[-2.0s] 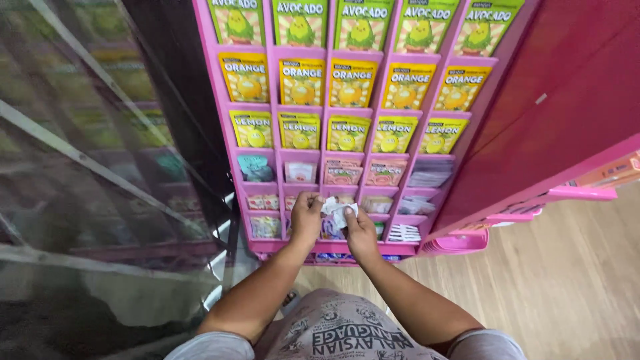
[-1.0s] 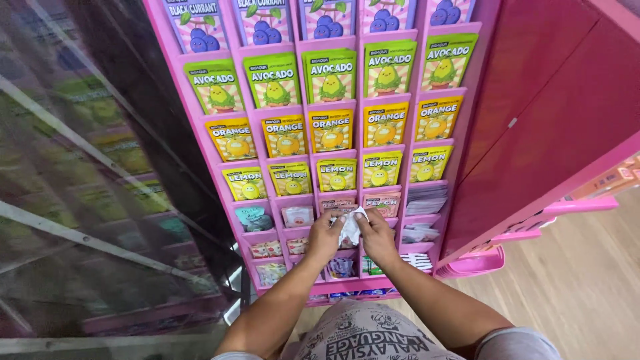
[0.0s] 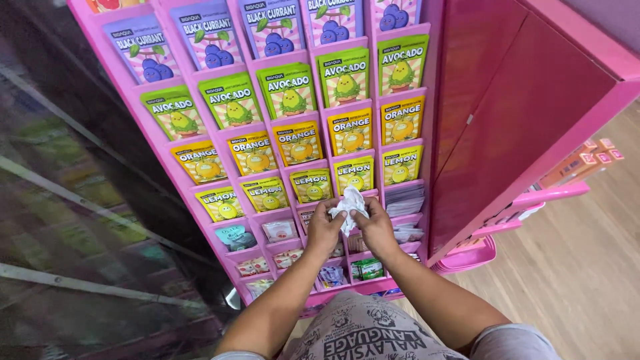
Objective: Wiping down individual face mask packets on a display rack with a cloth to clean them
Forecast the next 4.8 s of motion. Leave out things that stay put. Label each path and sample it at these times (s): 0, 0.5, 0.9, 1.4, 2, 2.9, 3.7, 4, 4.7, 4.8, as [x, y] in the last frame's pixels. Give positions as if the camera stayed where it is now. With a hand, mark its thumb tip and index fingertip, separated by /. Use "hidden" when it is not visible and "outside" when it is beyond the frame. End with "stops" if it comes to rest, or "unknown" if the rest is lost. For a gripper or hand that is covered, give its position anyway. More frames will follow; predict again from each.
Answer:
white cloth: [350, 208] [355, 207] [357, 208] [365, 206] [377, 209] [375, 208] [338, 186] [304, 156] [298, 211] [303, 225]
left hand: [345, 213]/[338, 201] [345, 213]/[342, 204] [347, 213]/[344, 207] [340, 212]/[339, 208] [355, 213]/[355, 210] [347, 216]/[349, 213] [306, 222]/[309, 221] [306, 222]/[308, 220] [287, 225]/[285, 219] [299, 230]/[295, 219]
right hand: [351, 212]/[354, 203] [347, 213]/[349, 207] [355, 213]/[356, 210] [360, 208]/[363, 205] [372, 211]/[375, 209] [369, 213]/[372, 210] [331, 192]/[337, 194] [304, 164]/[309, 160] [301, 220]/[302, 212] [307, 233]/[307, 226]

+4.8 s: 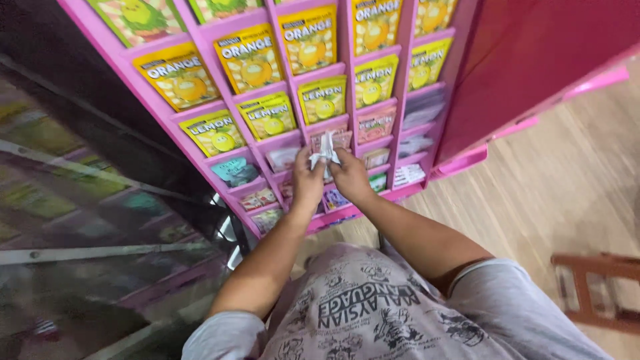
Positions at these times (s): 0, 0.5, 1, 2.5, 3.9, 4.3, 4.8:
white cloth: [325, 153] [346, 173] [370, 203] [402, 254] [401, 241] [400, 203] [382, 167]
left hand: [323, 159]/[313, 147] [338, 172]/[338, 172] [355, 198]/[354, 199] [391, 250]/[392, 257] [388, 233]/[390, 241] [390, 197]/[392, 210] [374, 163]/[369, 174]
right hand: [330, 162]/[328, 153] [351, 180]/[353, 182] [387, 216]/[383, 217] [406, 263]/[402, 263] [406, 243]/[402, 243] [402, 205]/[397, 206] [386, 168]/[384, 174]

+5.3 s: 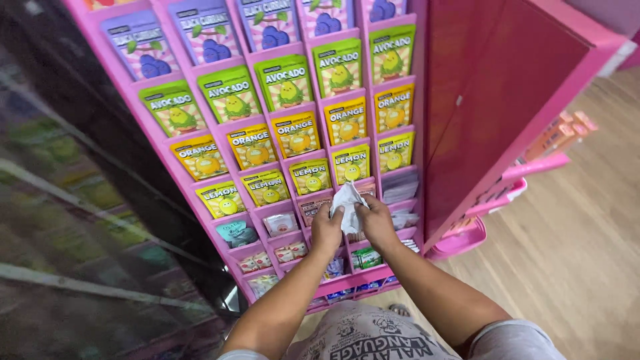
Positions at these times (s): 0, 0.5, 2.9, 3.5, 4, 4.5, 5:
white cloth: [348, 206] [348, 171] [222, 67] [217, 54] [223, 54] [218, 60] [220, 61]
left hand: [342, 208]/[338, 210] [331, 177]/[330, 181] [210, 67]/[212, 68] [205, 60]/[205, 59] [212, 60]/[210, 56] [205, 55]/[207, 54] [206, 54]/[208, 57]
right hand: [352, 206]/[347, 206] [348, 167]/[344, 165] outside outside outside outside outside

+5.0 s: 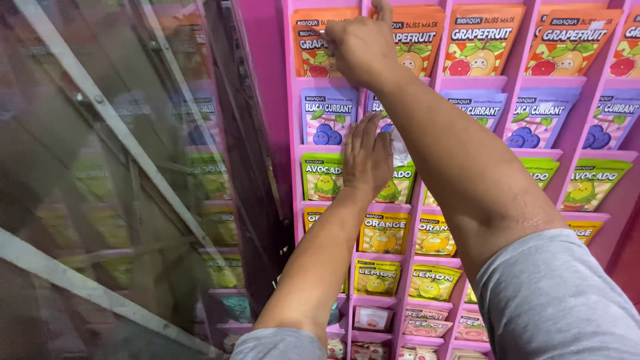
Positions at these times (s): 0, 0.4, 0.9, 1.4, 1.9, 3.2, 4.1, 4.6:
white cloth: [399, 148] [399, 150] [398, 157] [401, 145] [403, 144] [487, 153] [480, 151] [479, 150]
left hand: [388, 139]/[385, 139] [390, 140]/[387, 138] [389, 140]/[386, 137] [387, 141]/[386, 129] [387, 143]/[385, 143] [472, 149]/[467, 147] [466, 149]/[462, 146] [463, 148]/[460, 144]
right hand: [337, 41]/[333, 46] [352, 31]/[343, 21] [337, 53]/[329, 17] [363, 52]/[371, 9] [379, 60]/[389, 14] [528, 72]/[541, 50] [610, 52]/outside [600, 34]/[626, 7]

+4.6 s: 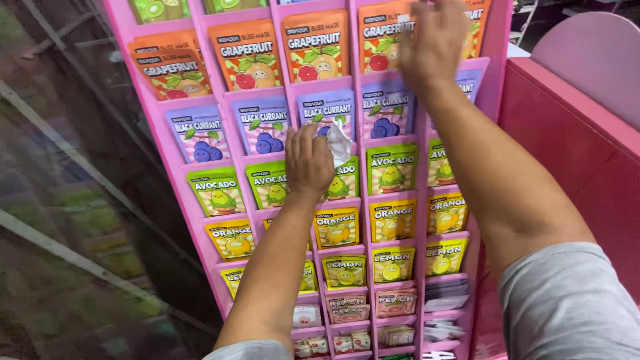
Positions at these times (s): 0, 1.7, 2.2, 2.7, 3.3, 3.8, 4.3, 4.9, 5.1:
white cloth: [339, 143] [406, 137] [404, 135] [403, 135] [399, 140] [331, 157] hidden hidden hidden
orange grapefruit mask packet: [468, 28] hidden [452, 35] [457, 31] [452, 44] stops
left hand: [324, 144]/[324, 140] [394, 136]/[390, 132] [391, 136]/[391, 131] [389, 135]/[390, 131] [385, 137]/[387, 132] [318, 151]/[317, 144] [322, 164]/[322, 138] [292, 145]/[300, 127] [266, 147]/[270, 132]

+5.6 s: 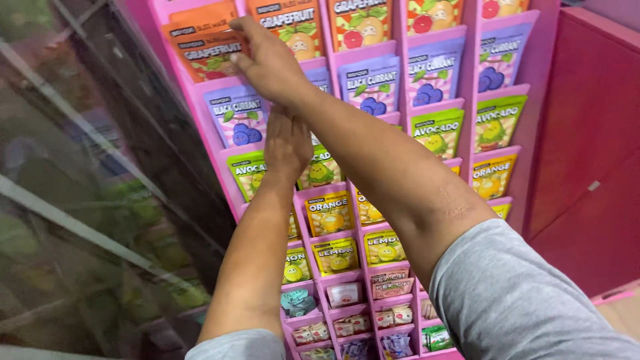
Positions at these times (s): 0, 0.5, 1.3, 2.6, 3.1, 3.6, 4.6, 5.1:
white cloth: [313, 138] [316, 131] hidden [313, 119] [387, 152] [386, 155] [391, 143] hidden
orange grapefruit mask packet: [212, 55] [210, 58] [206, 50] [200, 49] [200, 49] [200, 49] hidden hidden
left hand: [301, 123]/[299, 106] [300, 126]/[299, 107] [302, 133]/[298, 109] [302, 119]/[299, 118] [376, 152]/[371, 152] [376, 155]/[369, 155] [389, 160]/[387, 154] unknown
right hand: [235, 59]/[234, 28] [290, 88]/[282, 59] [199, 94]/[199, 38] [377, 183]/[382, 152] [388, 187]/[388, 165] [393, 189]/[390, 168] [396, 155]/[390, 141] unknown

